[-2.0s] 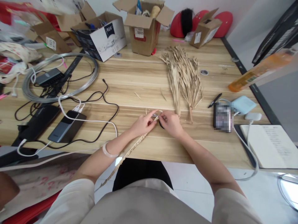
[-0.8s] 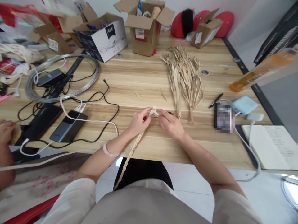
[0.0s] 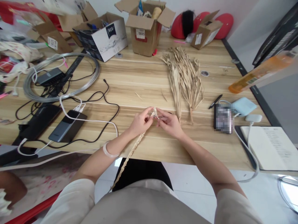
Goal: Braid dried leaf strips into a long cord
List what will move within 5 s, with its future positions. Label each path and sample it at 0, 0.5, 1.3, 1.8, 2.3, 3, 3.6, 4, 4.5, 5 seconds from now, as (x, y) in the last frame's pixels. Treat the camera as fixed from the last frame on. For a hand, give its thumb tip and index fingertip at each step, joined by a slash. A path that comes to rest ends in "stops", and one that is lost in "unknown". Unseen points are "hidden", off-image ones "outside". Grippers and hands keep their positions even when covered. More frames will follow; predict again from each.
left hand: (152, 118)/(155, 109) (151, 117)/(155, 111) (152, 116)/(154, 109) (153, 115)/(154, 113) (155, 121)/(158, 118) (158, 117)/(159, 116) (158, 118)/(159, 117) (159, 120)/(161, 118) (157, 115)/(158, 120) (158, 115)/(157, 122)
right hand: (159, 121)/(155, 108) (161, 121)/(154, 110) (163, 120)/(156, 116) (163, 121)/(156, 120) (160, 121)/(154, 119) (162, 121)/(157, 119) (161, 119)/(158, 119) (162, 113)/(162, 114) (159, 115)/(160, 117) (158, 115)/(158, 118)

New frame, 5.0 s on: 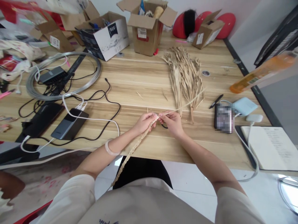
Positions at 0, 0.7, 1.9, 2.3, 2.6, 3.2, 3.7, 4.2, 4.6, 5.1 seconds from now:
braided dried leaf cord: (136, 146) (134, 147) (125, 168) (131, 156) (132, 153) (133, 151) (134, 152) (137, 148) stops
left hand: (159, 114)/(158, 121) (155, 112)/(154, 121) (149, 118)/(150, 127) (141, 91)/(143, 101) (142, 98)/(144, 106) (142, 104)/(144, 111) (141, 114)/(139, 124) (141, 121)/(143, 130) (141, 132)/(141, 142) (140, 136)/(144, 144)
right hand: (159, 114)/(159, 117) (156, 113)/(156, 117) (125, 207)/(127, 183) outside outside (116, 214)/(118, 216) (119, 207)/(121, 212) (121, 205)/(122, 210) (123, 207)/(122, 211) (124, 207)/(123, 214)

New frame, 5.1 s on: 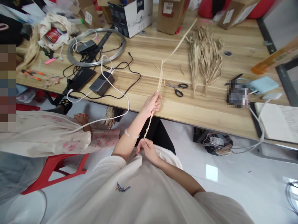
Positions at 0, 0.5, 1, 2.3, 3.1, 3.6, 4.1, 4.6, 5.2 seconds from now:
braided dried leaf cord: (156, 100) (158, 99) (162, 96) (158, 93) (155, 95) (154, 92) (154, 92) (155, 89) (156, 78)
left hand: (159, 91)/(161, 99) (158, 100)/(156, 110) (157, 106)/(160, 115) (148, 125)/(148, 128) (140, 131)/(142, 135) (141, 128)/(143, 131) (144, 125)/(145, 128) (146, 121)/(147, 123) (144, 119)/(143, 125)
right hand: (141, 139)/(139, 147) (142, 139)/(140, 147) (144, 137)/(141, 145) (171, 59)/(166, 60) (170, 64)/(168, 67) (167, 64)/(163, 65) (164, 67)/(162, 70) (161, 68)/(159, 75) (157, 69)/(152, 81)

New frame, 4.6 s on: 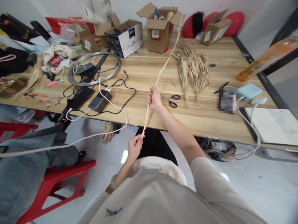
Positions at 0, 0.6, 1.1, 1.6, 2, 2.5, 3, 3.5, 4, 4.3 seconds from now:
braided dried leaf cord: (149, 104) (150, 95) (149, 91) (148, 90) (149, 89) (144, 88) (147, 88) (137, 94) (158, 108) (160, 110)
left hand: (143, 135)/(145, 137) (142, 133)/(142, 139) (141, 132)/(141, 137) (140, 130)/(142, 133) (143, 133)/(145, 135) (141, 129)/(143, 134) (142, 125)/(144, 130) (138, 122)/(141, 124) (141, 148)/(143, 146) (142, 152)/(144, 151)
right hand: (154, 85)/(152, 91) (150, 87)/(147, 97) (146, 89)/(149, 100) (146, 88)/(146, 98) (147, 90)/(149, 99) (141, 91)/(142, 101) (143, 90)/(143, 99) (131, 99)/(141, 108) (173, 78)/(166, 78) (173, 77)/(168, 79)

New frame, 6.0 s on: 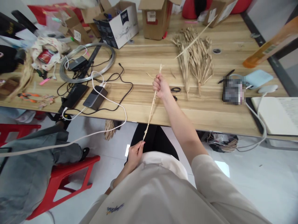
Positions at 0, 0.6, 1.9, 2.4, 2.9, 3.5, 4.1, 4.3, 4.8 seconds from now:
braided dried leaf cord: (154, 101) (154, 94) (152, 88) (149, 85) (144, 81) (141, 79) (153, 92) (154, 98) (153, 100)
left hand: (143, 144)/(146, 144) (144, 139)/(146, 139) (147, 128)/(150, 129) (146, 124)/(149, 125) (143, 119)/(145, 126) (141, 112)/(143, 118) (141, 129)/(143, 129) (140, 136)/(141, 136) (137, 140)/(138, 139)
right hand: (159, 72)/(158, 77) (158, 69)/(156, 76) (152, 76)/(151, 81) (148, 77)/(149, 84) (143, 80)/(142, 87) (140, 83)/(140, 91) (155, 71)/(151, 75) (162, 71)/(161, 73) (164, 72)/(163, 73)

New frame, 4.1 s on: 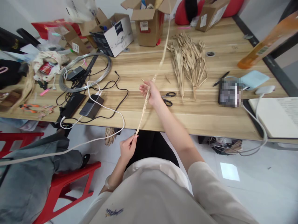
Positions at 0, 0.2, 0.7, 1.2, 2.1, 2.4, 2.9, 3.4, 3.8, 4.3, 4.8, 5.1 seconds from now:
braided dried leaf cord: (147, 100) (148, 104) (148, 107) (149, 111) (146, 110) (144, 108) (141, 101) (140, 101) (138, 98) (137, 93) (134, 94) (138, 98)
left hand: (136, 137)/(139, 136) (135, 144)/(138, 143) (132, 148)/(135, 147) (133, 150)/(134, 148) (130, 148)/(132, 148) (130, 147)/(132, 146) (132, 144)/(135, 144) (131, 143)/(134, 143) (130, 141)/(133, 140) (129, 136)/(132, 137) (129, 130)/(132, 131) (125, 143)/(126, 141)
right hand: (149, 79)/(145, 82) (156, 78)/(154, 80) (157, 78)/(156, 80) (164, 77)/(160, 84) (159, 78)/(157, 86) (154, 77)/(153, 86) (145, 80)/(145, 93) (141, 84)/(142, 96) (138, 87)/(138, 98) (134, 92)/(135, 103) (123, 109)/(130, 116) (141, 86)/(139, 90)

